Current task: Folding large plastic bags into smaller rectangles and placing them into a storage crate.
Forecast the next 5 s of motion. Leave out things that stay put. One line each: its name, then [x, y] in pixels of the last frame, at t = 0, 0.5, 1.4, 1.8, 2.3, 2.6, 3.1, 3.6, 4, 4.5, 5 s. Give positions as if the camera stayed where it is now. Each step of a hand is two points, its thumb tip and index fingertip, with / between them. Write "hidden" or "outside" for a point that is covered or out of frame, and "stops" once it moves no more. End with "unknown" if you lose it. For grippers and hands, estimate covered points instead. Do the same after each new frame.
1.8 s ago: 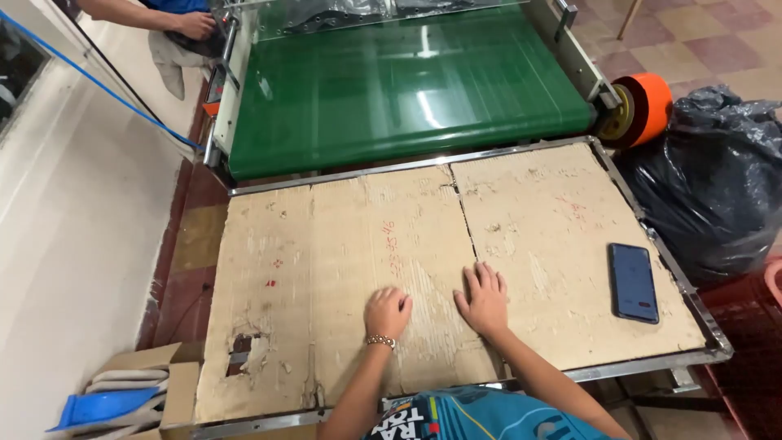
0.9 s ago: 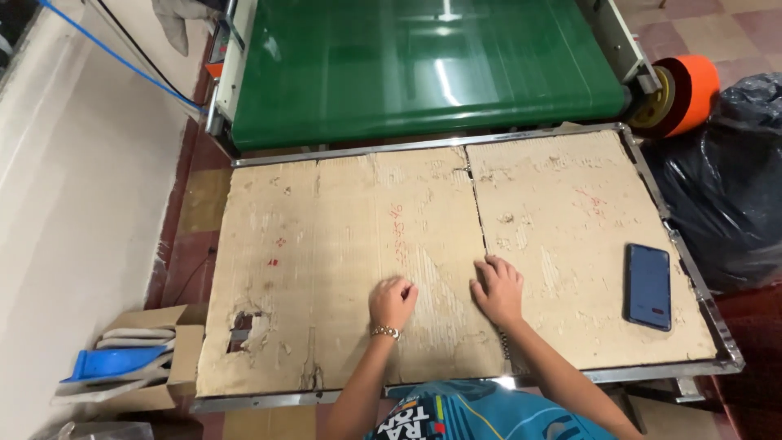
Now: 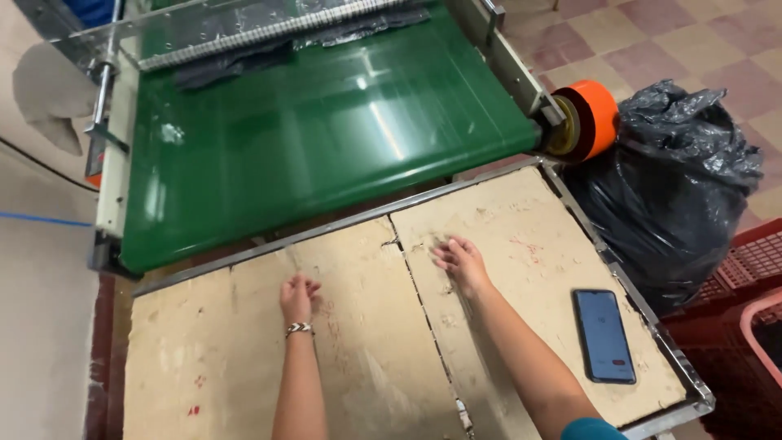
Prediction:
stack of dark gray plastic bags: [232, 59] [232, 59] [270, 388] [302, 388] outside [310, 430] [289, 391] [291, 403] [287, 409] [303, 400] outside
left hand: [303, 273]/[303, 277] [249, 262]/[275, 254] outside outside outside outside outside outside outside [313, 422]/[296, 395] outside
right hand: [450, 239]/[448, 236] [445, 189]/[430, 198] [438, 430]/outside outside outside [428, 375]/[414, 354] outside/[405, 429] outside [372, 400]/[385, 375] [340, 314]/[356, 298] outside/[342, 435]

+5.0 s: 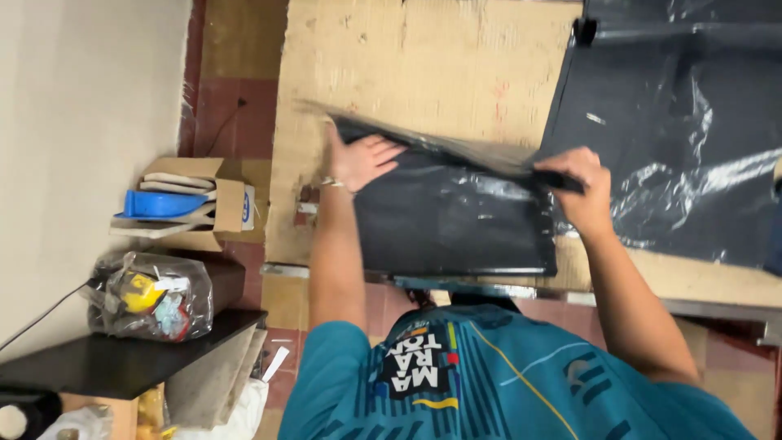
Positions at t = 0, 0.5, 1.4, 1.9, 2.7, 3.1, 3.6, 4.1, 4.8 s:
stack of dark gray plastic bags: [450, 202] [444, 216] [449, 219] [463, 245] [398, 196] [410, 191] stops
stack of dark gray plastic bags: [678, 128] [678, 128] [678, 128] [678, 128] [724, 141] [699, 107] [725, 114] [694, 131] [733, 133]
left hand: [330, 121]/[380, 137] [349, 252]/[337, 218] [364, 273]/[364, 270] [430, 212]/[435, 228] [363, 167]/[347, 151] [566, 149]/[546, 154] [565, 164]/[551, 162] [546, 172]/[535, 169] [522, 210]/[530, 177]
right hand: [537, 176]/[540, 172] [550, 258]/[532, 227] [446, 294]/[439, 260] [467, 306]/[461, 305] [675, 212]/[677, 208] outside outside [766, 155]/[767, 164] outside

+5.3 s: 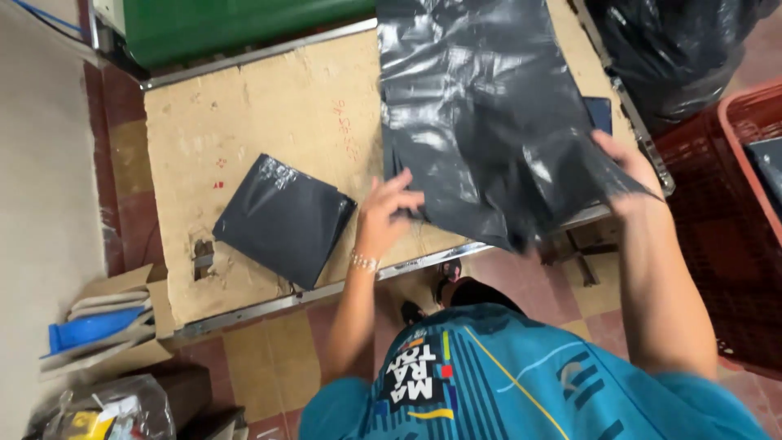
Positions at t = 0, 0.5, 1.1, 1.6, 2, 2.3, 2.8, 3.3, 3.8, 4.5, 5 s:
stack of dark gray plastic bags: [495, 122] [494, 121] [458, 117] [458, 94] [470, 116] [463, 152] [464, 151] [492, 158] [520, 168] [514, 163] [513, 156]
left hand: [403, 216]/[416, 208] [418, 206]/[412, 193] [372, 110]/[360, 100] [483, 125]/[477, 95] [379, 81]/[424, 88] [333, 111]/[360, 117] [420, 221]/[412, 190] [482, 220]/[472, 218] [469, 149]/[448, 155] [500, 132]/[501, 124] [533, 118]/[528, 109]
right hand: [598, 137]/[588, 139] [654, 160]/[640, 155] [524, 67]/[533, 61] [509, 59]/[529, 50] [536, 72]/[545, 51] [546, 157]/[543, 162] [548, 198]/[547, 181] [472, 228]/[469, 217] [542, 212]/[534, 221] [551, 185]/[558, 172] [538, 157]/[561, 106]

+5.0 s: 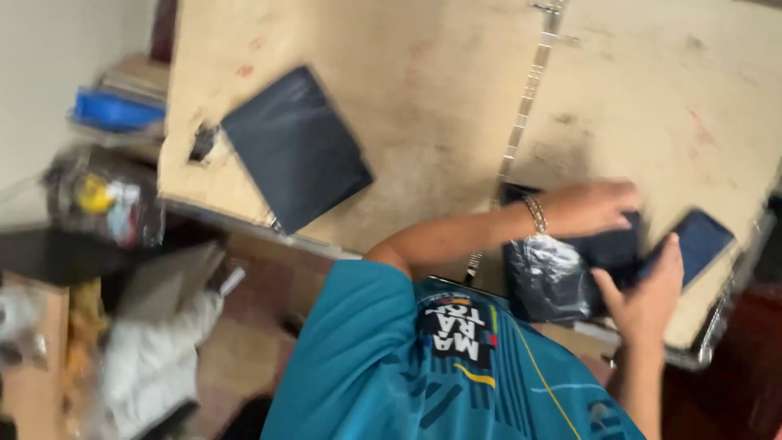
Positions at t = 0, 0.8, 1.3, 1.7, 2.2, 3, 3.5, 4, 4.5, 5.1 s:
stack of dark gray plastic bags: [297, 148] [297, 148] [297, 148] [286, 167] [471, 284] outside outside outside hidden hidden
stack of dark gray plastic bags: [568, 259] [272, 157] [269, 155] [278, 159] [471, 284] outside outside outside hidden hidden
left hand: [629, 225]/[632, 212] [228, 103]/[222, 115] [278, 136]/[242, 93] [293, 104]/[281, 86] [502, 254]/[492, 149] outside outside outside [467, 60]/[471, 69] outside
right hand: [596, 272]/[671, 239] [299, 161]/[299, 130] [256, 245]/[242, 227] [269, 210]/[270, 171] [496, 304]/[512, 297] outside outside outside [720, 175]/[716, 148] outside

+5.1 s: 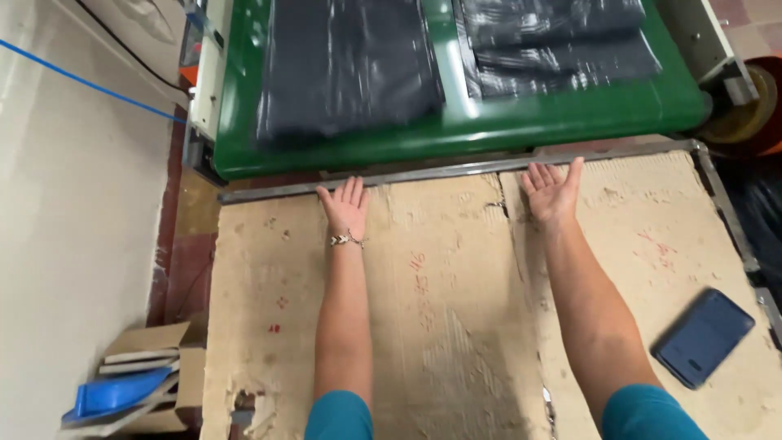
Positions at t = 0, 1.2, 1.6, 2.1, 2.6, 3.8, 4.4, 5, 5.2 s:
stack of dark gray plastic bags: [349, 67] outside [341, 299] [333, 301] [326, 317] [336, 359] [337, 385] [343, 382] [345, 388]
left hand: [316, 185]/[344, 179] outside [259, 363]/[230, 347] [266, 385]/[262, 388] [344, 352]/[323, 323] [232, 372]/[248, 357] [267, 422]/[265, 410] outside outside
right hand: [582, 156]/[550, 164] outside [424, 275]/[439, 267] [441, 334]/[458, 327] [418, 279]/[434, 249] [448, 366]/[440, 352] [449, 390]/[434, 381] [446, 396]/[446, 385] [456, 419]/[451, 413]

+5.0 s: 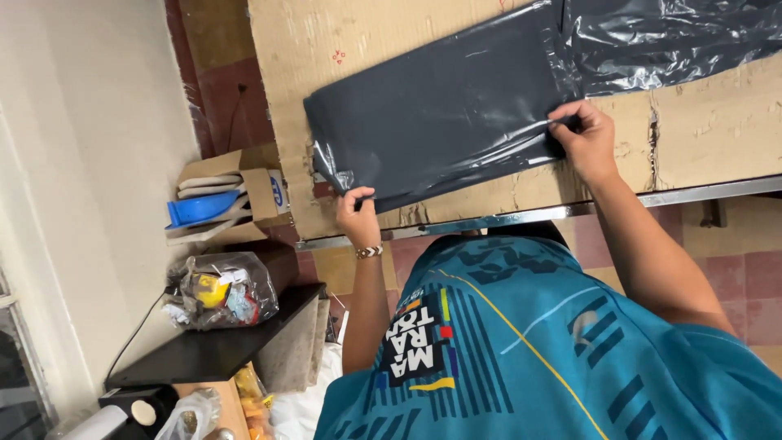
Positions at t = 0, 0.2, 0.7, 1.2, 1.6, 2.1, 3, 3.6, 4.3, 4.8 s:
stack of dark gray plastic bags: [442, 108] [445, 112] [468, 131] [511, 121] [517, 101] [507, 126] [432, 101] stops
stack of dark gray plastic bags: [672, 43] [672, 43] [672, 43] [672, 43] [672, 43] [672, 43] outside outside outside outside
left hand: [368, 199]/[370, 193] [377, 212]/[373, 206] [450, 252]/[434, 244] [432, 121]/[429, 122] [482, 67]/[482, 45] [478, 70]/[446, 49] [653, 84]/[679, 10] [624, 84]/[653, 69] outside [538, 13]/[576, 28]
right hand: [549, 127]/[552, 112] [556, 155]/[551, 146] [451, 216]/[440, 197] [533, 174]/[524, 185] [559, 123]/[602, 65] [545, 141]/[568, 132] outside outside outside outside

